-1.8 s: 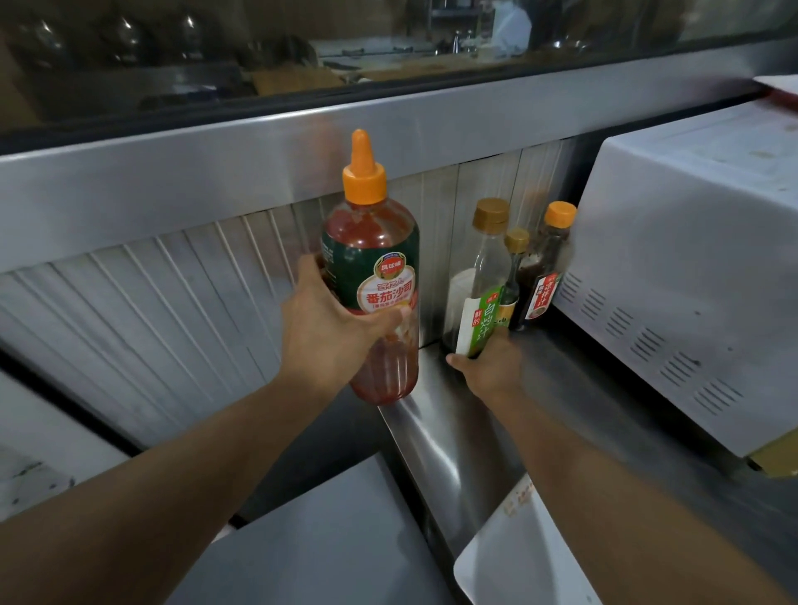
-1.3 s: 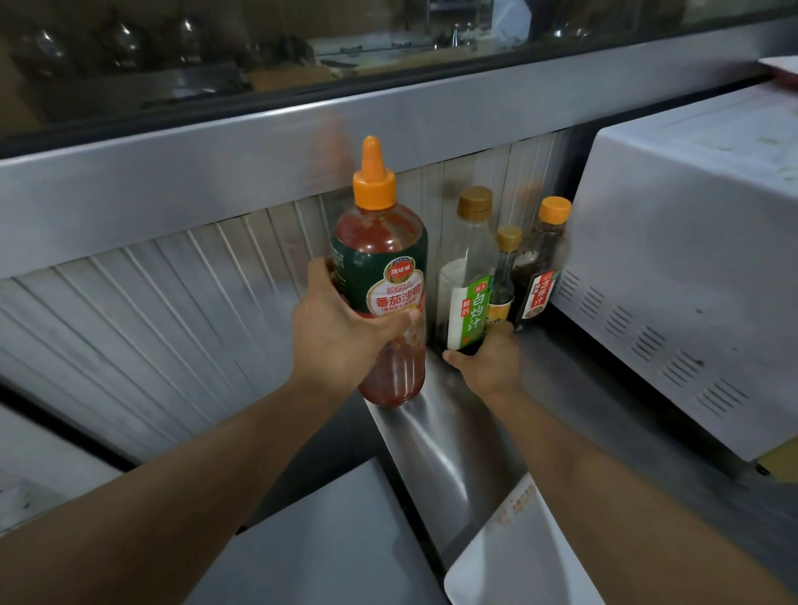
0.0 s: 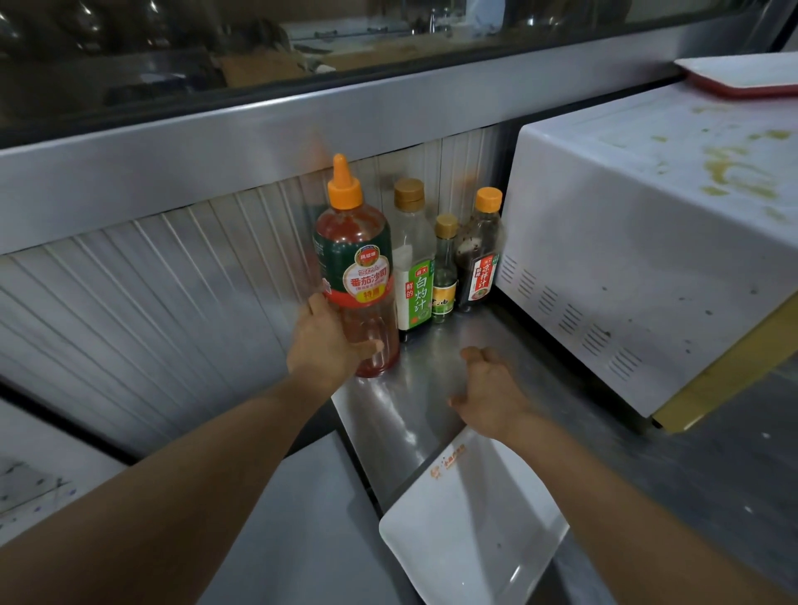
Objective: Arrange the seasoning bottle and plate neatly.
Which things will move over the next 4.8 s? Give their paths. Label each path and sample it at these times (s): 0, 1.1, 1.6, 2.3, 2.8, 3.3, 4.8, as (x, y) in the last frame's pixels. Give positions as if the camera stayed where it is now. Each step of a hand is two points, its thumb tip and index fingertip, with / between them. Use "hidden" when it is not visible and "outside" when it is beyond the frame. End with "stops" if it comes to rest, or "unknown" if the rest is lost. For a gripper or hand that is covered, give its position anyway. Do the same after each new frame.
ketchup squeeze bottle with orange nozzle: (357, 274) (364, 298) stops
left hand: (378, 347)/(335, 303) outside/(475, 555) outside outside outside outside outside
right hand: (450, 391)/(461, 351) outside unknown

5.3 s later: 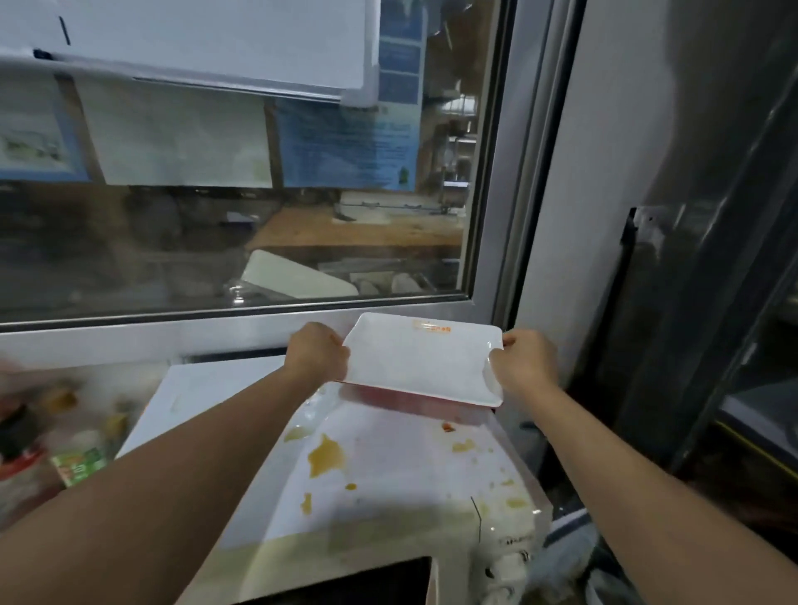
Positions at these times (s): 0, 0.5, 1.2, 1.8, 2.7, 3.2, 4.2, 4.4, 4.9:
white rectangular plate with red underside: (423, 358) (412, 361) (411, 364) (369, 356) outside outside outside outside outside
white rectangular plate with red underside: (411, 402) (411, 402) (409, 393) (369, 396) outside outside outside outside outside
left hand: (334, 351)/(338, 365) (341, 354)/(344, 359) (347, 351)/(346, 366) (288, 360)/(286, 375) outside unknown
right hand: (508, 358)/(495, 357) (484, 361)/(481, 364) (466, 371)/(476, 362) (433, 357)/(431, 349) outside outside outside outside outside

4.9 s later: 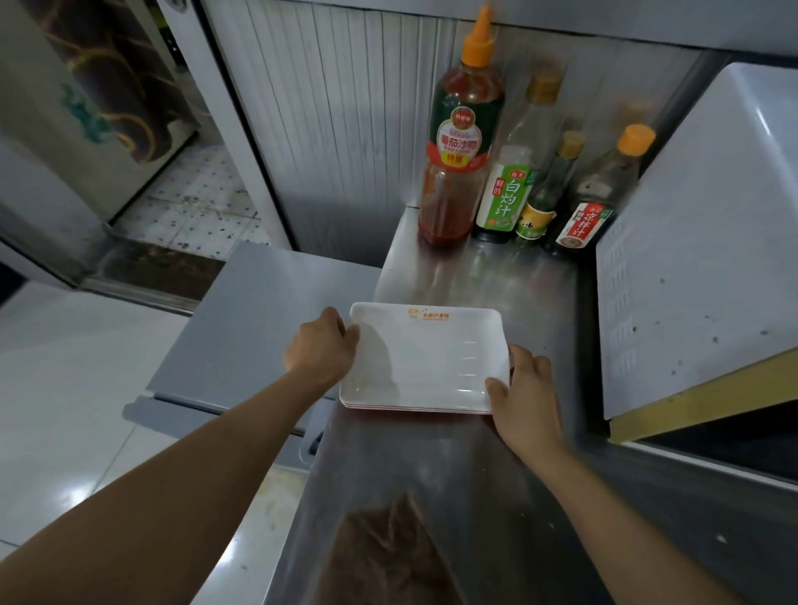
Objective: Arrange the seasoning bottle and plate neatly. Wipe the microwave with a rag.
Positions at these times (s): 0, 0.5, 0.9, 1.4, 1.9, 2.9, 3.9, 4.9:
white rectangular plate with red underside: (421, 409) (417, 382) (422, 325) (424, 318) stops
white rectangular plate with red underside: (424, 357) (425, 335) (431, 287) (435, 281) stops
white rectangular plate with red underside: (421, 407) (418, 384) (423, 330) (423, 322) (422, 315) stops
brown rag: (387, 559) (387, 559) (387, 559) (387, 559) (387, 559) (387, 559) (388, 570) outside
left hand: (352, 320)/(339, 327) (356, 286)/(353, 292) (371, 239)/(367, 252) (379, 233)/(376, 245) (377, 249)/(364, 248) (335, 478)/(309, 428) outside/(248, 579) unknown
right hand: (492, 375)/(507, 349) (495, 363)/(496, 344) (498, 311)/(500, 301) (500, 306)/(501, 296) (481, 316)/(508, 281) (453, 536)/(467, 453) (407, 585)/(430, 560) unknown

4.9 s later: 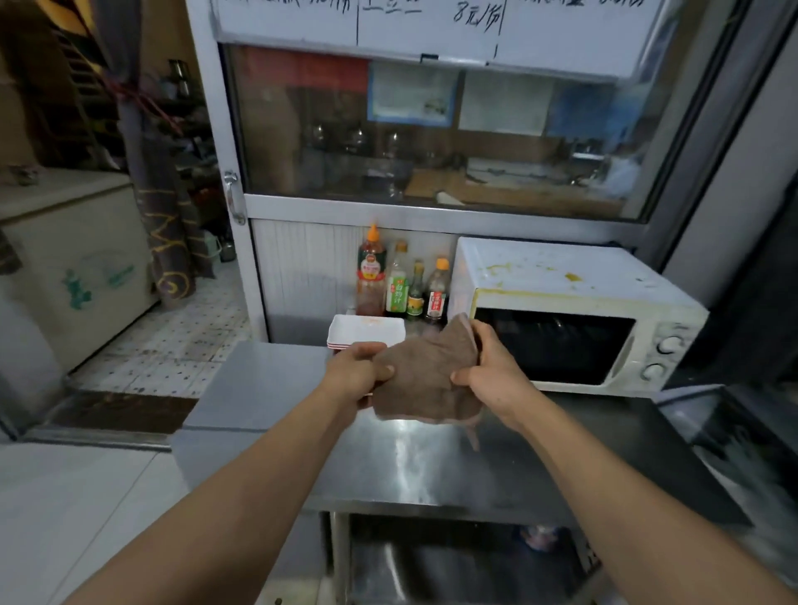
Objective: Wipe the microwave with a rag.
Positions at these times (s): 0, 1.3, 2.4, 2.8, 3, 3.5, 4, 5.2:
brown rag: (426, 374) (666, 292) (663, 286) (594, 280) (602, 275) (558, 275) (512, 273) (534, 247)
left hand: (391, 372)/(390, 347) (621, 283)/(619, 271) (557, 285)/(555, 273) (547, 290)/(541, 279) (532, 290)/(528, 276) (487, 293)/(482, 275) (463, 287)/(459, 267) (480, 269)/(479, 255)
right hand: (449, 374)/(454, 322) (650, 282)/(646, 269) (632, 280)/(629, 274) (565, 285)/(557, 271) (572, 273)/(570, 265) (521, 276)/(520, 262) (493, 288)/(475, 272) (509, 251)/(507, 239)

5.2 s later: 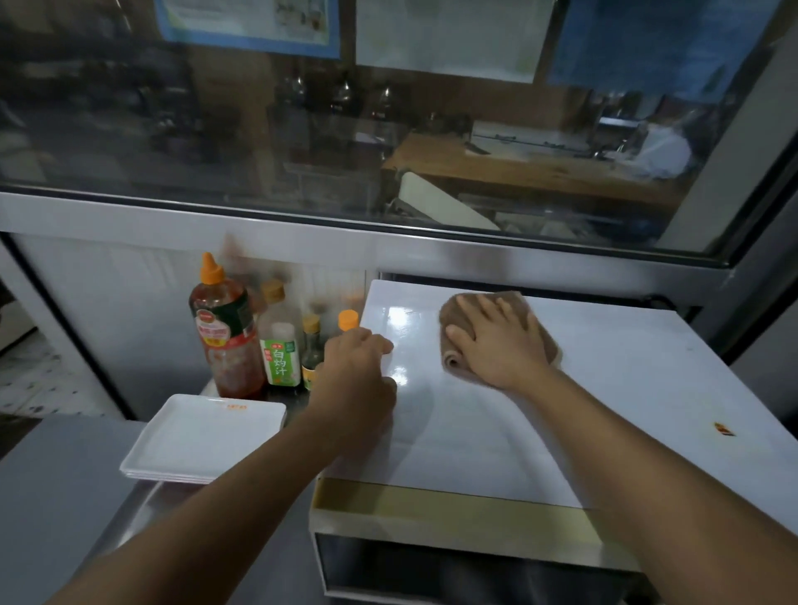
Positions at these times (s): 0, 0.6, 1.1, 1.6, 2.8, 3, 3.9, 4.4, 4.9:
brown rag: (496, 333) (513, 354) (472, 320) (540, 364) (563, 434) (592, 427) outside (718, 421) (645, 323)
left hand: (380, 372)/(386, 336) (389, 350)/(385, 315) (387, 353)/(376, 314) (378, 366)/(380, 337) (506, 393)/(473, 361) (513, 418)/(524, 353) (797, 465)/(775, 456) (589, 351)/(580, 321) (586, 337)/(572, 310)
right hand: (452, 325)/(456, 294) (473, 354)/(465, 311) (432, 309)/(430, 282) (496, 356)/(495, 316) (616, 421)/(614, 358) (666, 447)/(635, 378) outside (742, 394)/(754, 385) (661, 306)/(669, 309)

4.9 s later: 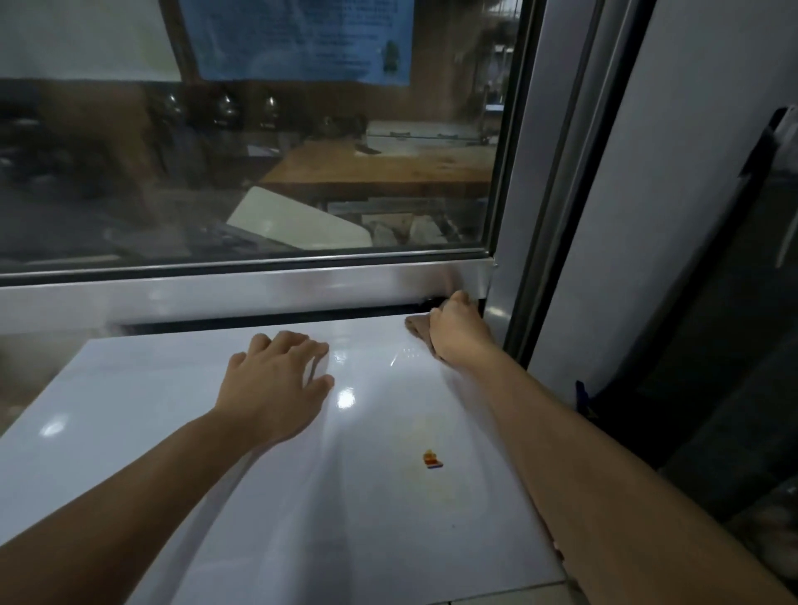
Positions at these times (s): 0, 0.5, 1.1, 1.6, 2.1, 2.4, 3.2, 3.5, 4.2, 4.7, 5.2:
brown rag: (426, 328) (442, 370) (356, 345) (385, 334) (189, 356) (274, 343) (21, 399) outside (118, 425) (108, 465) (229, 467)
left hand: (330, 365)/(327, 333) (327, 367)/(326, 332) (261, 364)/(260, 336) (173, 385)/(183, 350) (116, 405)/(129, 368) (39, 440)/(46, 391) outside outside outside outside/(10, 490) (112, 505)/(135, 452)
right hand: (433, 308)/(452, 306) (443, 357)/(450, 324) (346, 348)/(345, 318) (366, 335)/(374, 307) (154, 361)/(196, 328) (235, 364)/(271, 332) (26, 404)/(16, 411) outside (143, 416)/(102, 388) (156, 462)/(88, 438) (269, 457)/(213, 435)

